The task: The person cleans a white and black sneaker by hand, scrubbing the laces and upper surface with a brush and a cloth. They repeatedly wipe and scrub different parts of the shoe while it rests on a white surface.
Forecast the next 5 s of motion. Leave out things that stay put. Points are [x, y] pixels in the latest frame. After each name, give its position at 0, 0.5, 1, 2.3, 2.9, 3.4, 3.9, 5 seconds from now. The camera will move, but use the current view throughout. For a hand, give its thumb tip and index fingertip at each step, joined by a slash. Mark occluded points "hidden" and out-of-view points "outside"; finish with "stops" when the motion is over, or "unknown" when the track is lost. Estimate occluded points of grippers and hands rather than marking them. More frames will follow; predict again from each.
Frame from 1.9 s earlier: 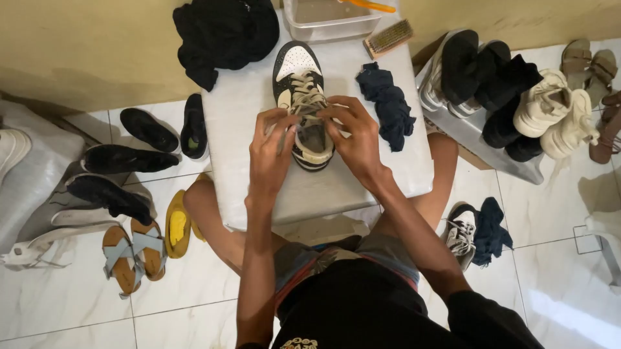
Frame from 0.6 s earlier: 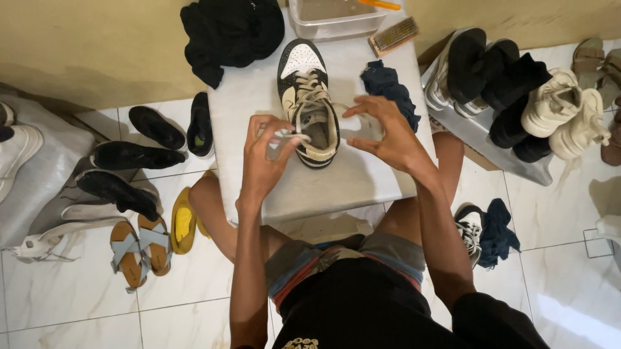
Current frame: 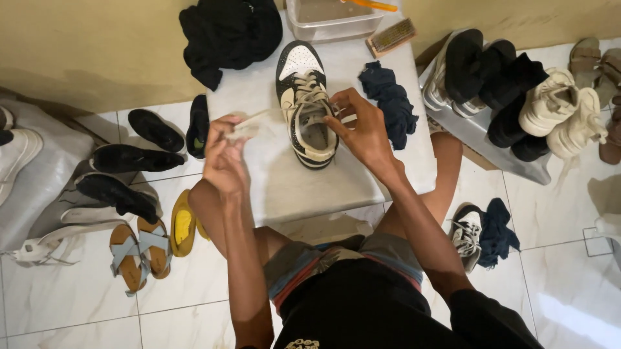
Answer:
left hand: [221, 137]/[230, 136] [264, 131]/[254, 118] [297, 120]/[294, 98] [303, 105]/[305, 104] [299, 107]/[299, 101] [287, 101]/[291, 102] [291, 104]/[295, 103] [302, 112]/[302, 106]
right hand: [325, 121]/[331, 102] [323, 118]/[331, 102] [323, 114]/[328, 99] [321, 110]/[321, 92] [320, 97]/[318, 93] [319, 96]/[320, 97] [328, 91]/[325, 90] [323, 119]/[319, 92]

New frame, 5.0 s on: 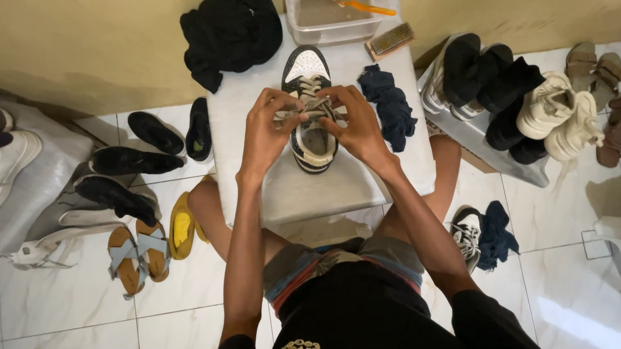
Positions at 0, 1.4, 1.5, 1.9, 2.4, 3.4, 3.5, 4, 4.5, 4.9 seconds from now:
left hand: [302, 115]/[302, 109] [293, 106]/[297, 117] [288, 105]/[294, 116] [270, 107]/[273, 112] [306, 122]/[276, 92] [298, 131]/[288, 93] [299, 133]/[289, 94] [303, 134]/[288, 96] [305, 135]/[296, 97] [304, 134]/[293, 100]
right hand: [322, 122]/[319, 94] [322, 122]/[319, 93] [322, 120]/[320, 94] [337, 115]/[334, 94] [333, 108]/[336, 106] [325, 100]/[328, 100] [330, 96]/[330, 101] [343, 99]/[337, 106] [344, 99]/[338, 101] [341, 111]/[339, 104]

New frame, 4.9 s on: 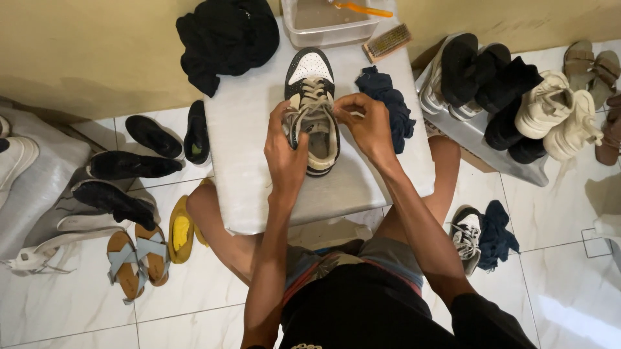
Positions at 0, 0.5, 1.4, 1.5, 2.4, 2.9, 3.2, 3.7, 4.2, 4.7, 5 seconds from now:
right hand: [337, 112]/[335, 106] [341, 103]/[335, 108] [372, 79]/[366, 82] [342, 103]/[344, 98] [339, 101]/[335, 102] [350, 100]/[345, 104] [333, 117]/[335, 112] [352, 96]/[348, 105] [332, 108]/[333, 108] [354, 99]/[349, 107] [329, 112]/[329, 109]

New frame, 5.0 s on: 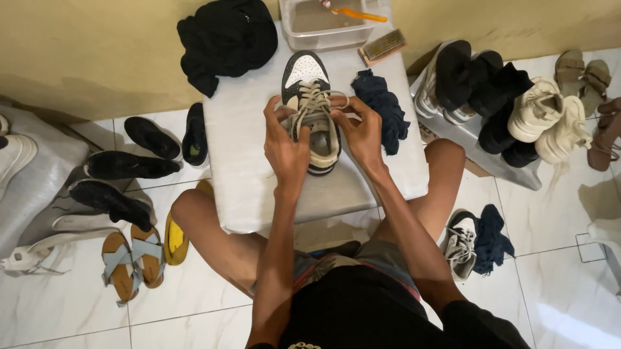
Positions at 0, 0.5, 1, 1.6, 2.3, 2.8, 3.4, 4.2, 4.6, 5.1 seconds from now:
right hand: [329, 108]/[329, 105] [368, 93]/[359, 96] [331, 107]/[332, 106] [333, 109]/[333, 105] [354, 102]/[353, 108] [331, 108]/[333, 111] [334, 110]/[332, 106] [348, 104]/[339, 107] [340, 105]/[336, 112] [334, 109]/[333, 102]

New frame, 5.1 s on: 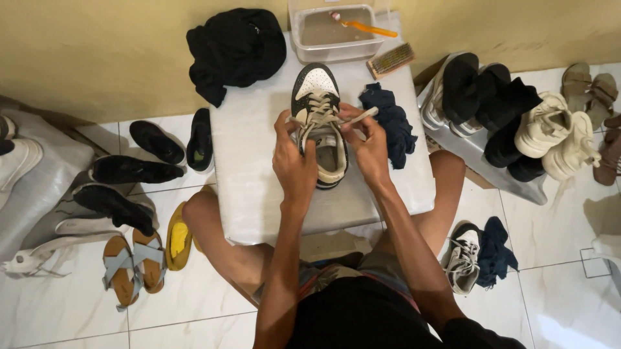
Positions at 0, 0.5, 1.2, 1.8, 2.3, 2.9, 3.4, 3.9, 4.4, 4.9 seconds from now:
left hand: [308, 144]/[290, 112] [308, 145]/[292, 112] [305, 143]/[299, 120] [305, 143]/[301, 122] [307, 144]/[301, 116] [310, 125]/[306, 122] [323, 136]/[300, 116] [307, 141]/[290, 108] stops
right hand: [341, 122]/[340, 115] [356, 117]/[348, 125] [387, 124]/[371, 127] [353, 120]/[346, 125] [354, 144]/[359, 150] [334, 131]/[331, 118] [336, 123]/[335, 118] [320, 139]/[324, 142] [318, 142]/[322, 140] [368, 124]/[369, 122]

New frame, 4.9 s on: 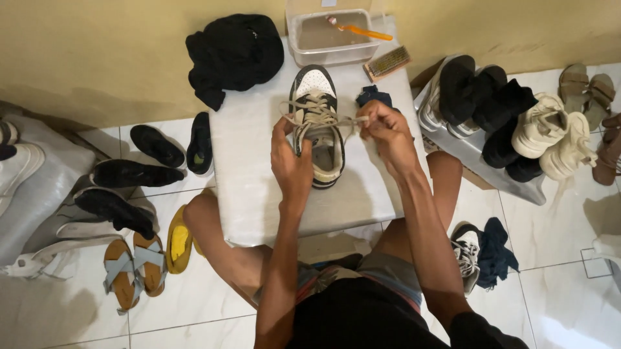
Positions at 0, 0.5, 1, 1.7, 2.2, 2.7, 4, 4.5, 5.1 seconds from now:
left hand: [306, 142]/[291, 114] [304, 142]/[292, 113] [304, 143]/[294, 115] [305, 141]/[297, 117] [307, 134]/[295, 127] [295, 128]/[302, 121] [317, 115]/[317, 122] [325, 137]/[313, 132] [305, 130]/[295, 133]
right hand: [365, 126]/[366, 123] [381, 118]/[384, 119] [383, 118]/[388, 126] [391, 92]/[385, 98] [362, 120]/[372, 108] [335, 120]/[323, 113] [326, 135]/[332, 113] [329, 127]/[334, 113] [335, 126]/[339, 113]

